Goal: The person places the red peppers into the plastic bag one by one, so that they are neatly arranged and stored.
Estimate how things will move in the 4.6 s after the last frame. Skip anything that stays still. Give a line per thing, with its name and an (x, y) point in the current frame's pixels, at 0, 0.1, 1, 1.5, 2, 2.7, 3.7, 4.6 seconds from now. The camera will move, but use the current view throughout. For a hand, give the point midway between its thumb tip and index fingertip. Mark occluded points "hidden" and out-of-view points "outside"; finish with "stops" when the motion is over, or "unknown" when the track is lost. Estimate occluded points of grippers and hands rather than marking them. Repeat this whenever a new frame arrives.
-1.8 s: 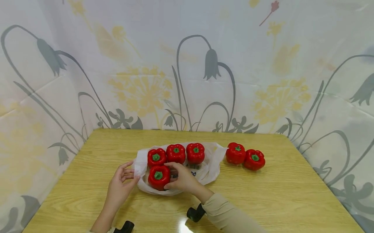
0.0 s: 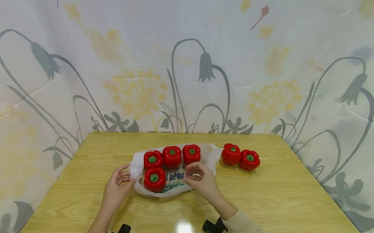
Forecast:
right hand: (187, 173) (189, 173) (212, 172) (226, 171) (243, 168) (256, 165) (252, 158) (255, 158)

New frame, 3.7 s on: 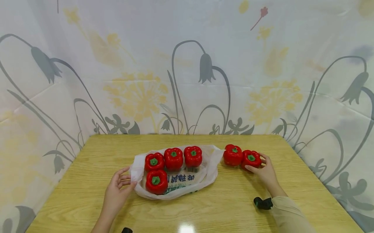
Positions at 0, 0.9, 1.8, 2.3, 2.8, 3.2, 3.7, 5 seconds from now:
red bell pepper: (251, 160) (254, 161) (255, 161) (254, 161) (247, 159) (240, 159) (233, 157) (207, 161)
right hand: (254, 158) (257, 159) (258, 159) (257, 158) (250, 156) (243, 156) (236, 155) (210, 159)

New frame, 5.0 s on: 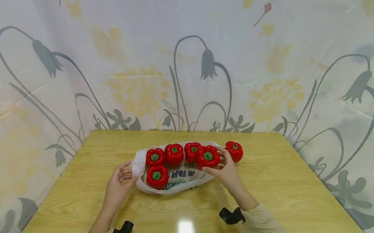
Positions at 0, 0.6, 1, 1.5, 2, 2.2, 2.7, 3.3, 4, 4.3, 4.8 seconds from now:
red bell pepper: (207, 158) (191, 164) (184, 168) (180, 170) (179, 172) stops
right hand: (210, 156) (193, 161) (187, 165) (182, 169) (181, 171) (182, 171) (185, 171) (191, 170) (201, 169) (206, 169) (212, 168)

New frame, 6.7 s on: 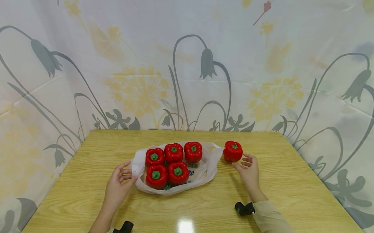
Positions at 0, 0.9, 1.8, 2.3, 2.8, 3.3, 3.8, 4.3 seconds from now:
red bell pepper: (233, 151) (233, 151) (233, 151) (233, 148) (222, 134) (222, 134) (222, 134) (225, 131)
right hand: (239, 158) (236, 150) (236, 150) (236, 148) (232, 150) (232, 141) (232, 138) (228, 135)

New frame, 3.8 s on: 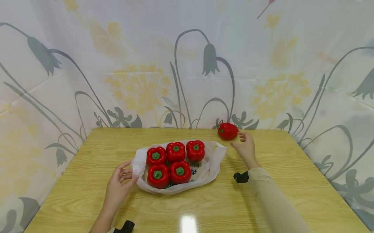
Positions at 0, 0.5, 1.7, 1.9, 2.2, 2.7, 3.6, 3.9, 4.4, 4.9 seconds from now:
red bell pepper: (228, 131) (228, 131) (225, 134) (225, 136) (227, 140) (232, 147) (235, 161) (237, 163) (234, 164) (225, 164)
right hand: (235, 137) (232, 133) (226, 134) (227, 136) (228, 141) (232, 147) (237, 157) (239, 158) (237, 160) (229, 159)

